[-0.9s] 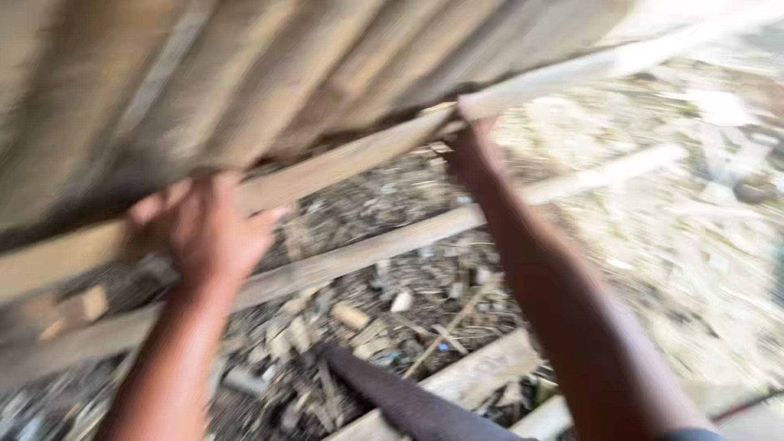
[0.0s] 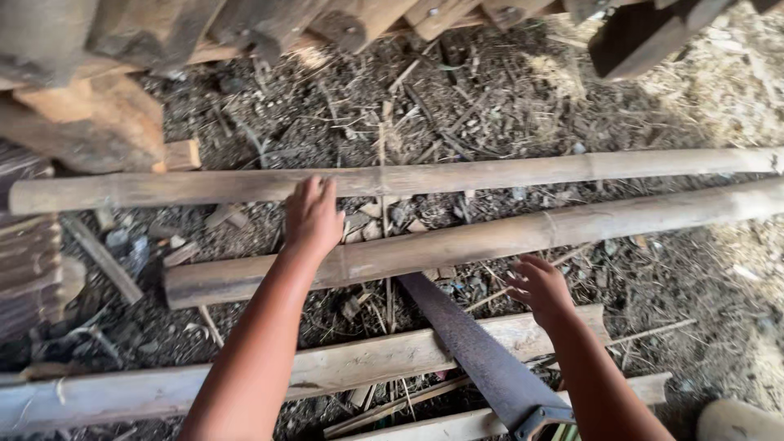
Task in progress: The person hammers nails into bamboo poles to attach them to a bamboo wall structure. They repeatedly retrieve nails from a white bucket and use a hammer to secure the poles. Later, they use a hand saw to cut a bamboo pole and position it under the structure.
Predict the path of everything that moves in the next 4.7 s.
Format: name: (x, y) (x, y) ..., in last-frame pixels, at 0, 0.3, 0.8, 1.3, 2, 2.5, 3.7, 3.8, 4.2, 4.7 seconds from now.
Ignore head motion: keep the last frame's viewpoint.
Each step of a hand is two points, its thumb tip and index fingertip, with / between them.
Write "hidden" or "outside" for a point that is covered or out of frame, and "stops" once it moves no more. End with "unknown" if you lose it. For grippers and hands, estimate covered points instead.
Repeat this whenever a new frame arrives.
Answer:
long tan bamboo pole: (429, 179) (417, 190) (464, 178) (489, 94) (494, 36) (491, 221) (482, 203) stops
long split bamboo pole: (318, 370) (318, 370) (318, 370) (318, 370) (318, 370) (318, 370) (251, 389) (256, 387) (268, 376) (417, 362)
hand saw with orange and black handle: (484, 358) (484, 358) (484, 358) (484, 358) (484, 358) (484, 358) (479, 356) (487, 357) (595, 424) (551, 429)
left hand: (338, 217)/(325, 185) (324, 209)/(327, 181) (314, 265)/(306, 202) (328, 162)/(288, 156) (326, 76)/(338, 27) (333, 277)/(326, 233) (350, 394)/(353, 329) (347, 398)/(350, 326) (326, 383)/(335, 326) (463, 316)/(447, 304)
right hand: (518, 265)/(515, 258) (499, 276)/(496, 268) (552, 151)/(531, 159) (648, 64)/(644, 56) (605, 58)/(600, 53) (522, 236)/(515, 241) (480, 396)/(502, 373) (492, 390)/(499, 372) (628, 430)/(614, 424) (442, 349)/(433, 338)

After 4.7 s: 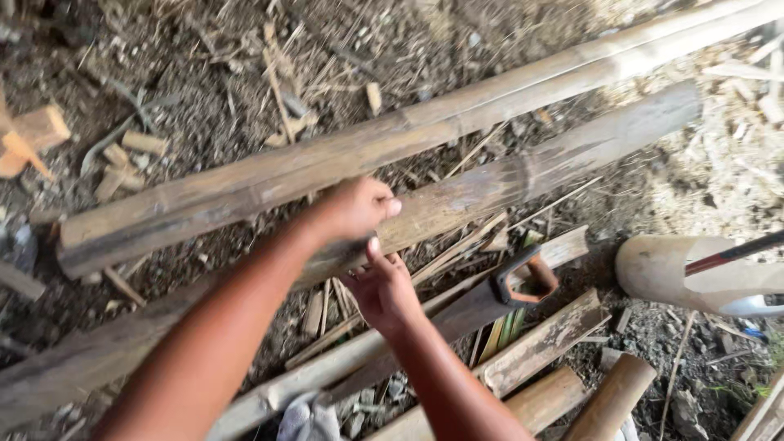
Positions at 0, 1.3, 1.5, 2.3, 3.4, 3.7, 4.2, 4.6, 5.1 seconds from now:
long split bamboo pole: (343, 251) outside outside outside (425, 85) stops
left hand: (387, 208)/(373, 205) (163, 146)/(133, 120) (163, 82)/(163, 57) outside (366, 185)/(354, 174) (519, 203)/(517, 202) outside unknown
right hand: (374, 244)/(368, 241) outside outside outside (463, 194)/(455, 185) (649, 168)/(634, 155) outside unknown

